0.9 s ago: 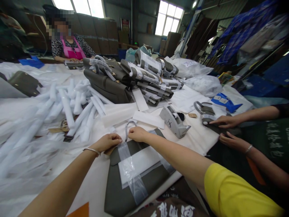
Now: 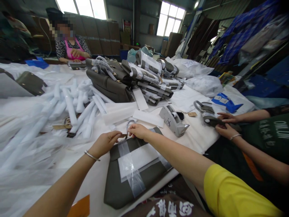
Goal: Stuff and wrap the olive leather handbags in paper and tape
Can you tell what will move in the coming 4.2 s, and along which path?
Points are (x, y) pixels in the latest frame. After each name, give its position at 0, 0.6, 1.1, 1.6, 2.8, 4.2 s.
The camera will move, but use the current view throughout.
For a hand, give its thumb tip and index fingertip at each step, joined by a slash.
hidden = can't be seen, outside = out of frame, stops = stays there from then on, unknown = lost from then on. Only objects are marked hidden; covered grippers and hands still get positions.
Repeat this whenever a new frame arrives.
small brown hang tag: (122, 136) (122, 131) (126, 136) hidden (130, 135) hidden
left hand: (121, 137)/(124, 136) (124, 133)/(124, 129) (125, 136)/(127, 135) (129, 135)/(129, 137) (125, 133)/(125, 138) (121, 172)/(119, 172)
right hand: (128, 132)/(129, 133) (129, 130)/(130, 132) (131, 131)/(131, 132) (132, 131)/(131, 133) (133, 134)/(131, 132) (180, 152)/(177, 152)

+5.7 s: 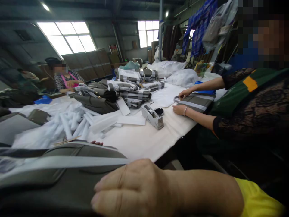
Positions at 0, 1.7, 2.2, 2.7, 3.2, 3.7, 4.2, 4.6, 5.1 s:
olive handbag wrapped with foam and tape: (63, 181) (120, 144) (101, 165) (90, 186) (81, 183) (69, 188) (65, 193) (59, 183) (57, 184)
right hand: outside (144, 141)/(145, 132) (130, 175)/(130, 155) outside/(93, 170) outside/(71, 185) outside/(21, 195) (64, 203)/(37, 187) (62, 176)/(54, 169) (49, 181)/(41, 177)

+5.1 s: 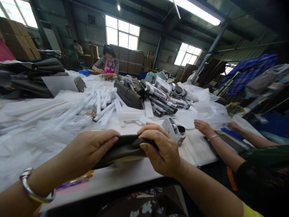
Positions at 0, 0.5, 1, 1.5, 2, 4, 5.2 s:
olive handbag wrapped with foam and tape: (126, 149) (140, 142) (134, 148) (132, 143) (138, 141) (146, 132) (161, 136)
small brown hang tag: hidden hidden (108, 165) hidden hidden (146, 154) hidden
left hand: (118, 141)/(118, 144) (135, 135)/(130, 140) (133, 136)/(132, 139) (120, 137)/(131, 133) (135, 142)/(132, 134) (132, 131)/(139, 124) (144, 129)/(138, 118)
right hand: (144, 146)/(140, 140) (163, 135)/(159, 141) (157, 147)/(153, 143) (151, 139)/(148, 136) (149, 140)/(146, 135) (152, 136)/(154, 127) (188, 141)/(186, 133)

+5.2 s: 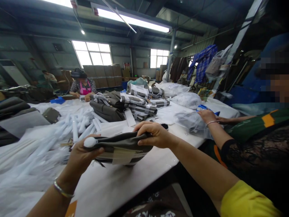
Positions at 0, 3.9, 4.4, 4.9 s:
olive handbag with gold clasp: (107, 112) hidden (137, 131) (132, 168)

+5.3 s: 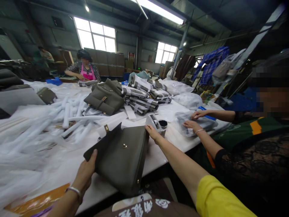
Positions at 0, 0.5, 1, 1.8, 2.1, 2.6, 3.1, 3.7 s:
olive handbag with gold clasp: (122, 157) (119, 165) (117, 162) (114, 160) (118, 157) (121, 156) stops
left hand: (97, 150)/(97, 154) (107, 135)/(107, 141) (100, 135)/(95, 134) (115, 144)/(115, 145) (117, 144)/(116, 144) (118, 141)/(119, 139) (102, 127)/(102, 126) (117, 126)/(117, 122)
right hand: (146, 126)/(145, 126) (154, 158)/(154, 152) (149, 147)/(148, 145) (130, 156)/(123, 154) (127, 140)/(123, 138) (124, 147)/(122, 142) (124, 145)/(124, 143) (124, 145)/(124, 143)

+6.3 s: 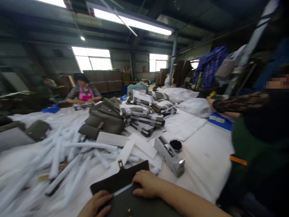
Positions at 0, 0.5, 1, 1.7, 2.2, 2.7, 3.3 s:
olive handbag with gold clasp: (129, 202) (131, 211) (132, 216) outside outside outside outside
white foam tube: (122, 190) (133, 187) (131, 189) (125, 190) (119, 191) (119, 194) (119, 194)
right hand: (135, 197)/(134, 187) (154, 179)/(153, 172) (149, 182)/(148, 178) (141, 193)/(136, 186) (140, 191)/(137, 183) (139, 191)/(137, 186) (138, 191)/(136, 187)

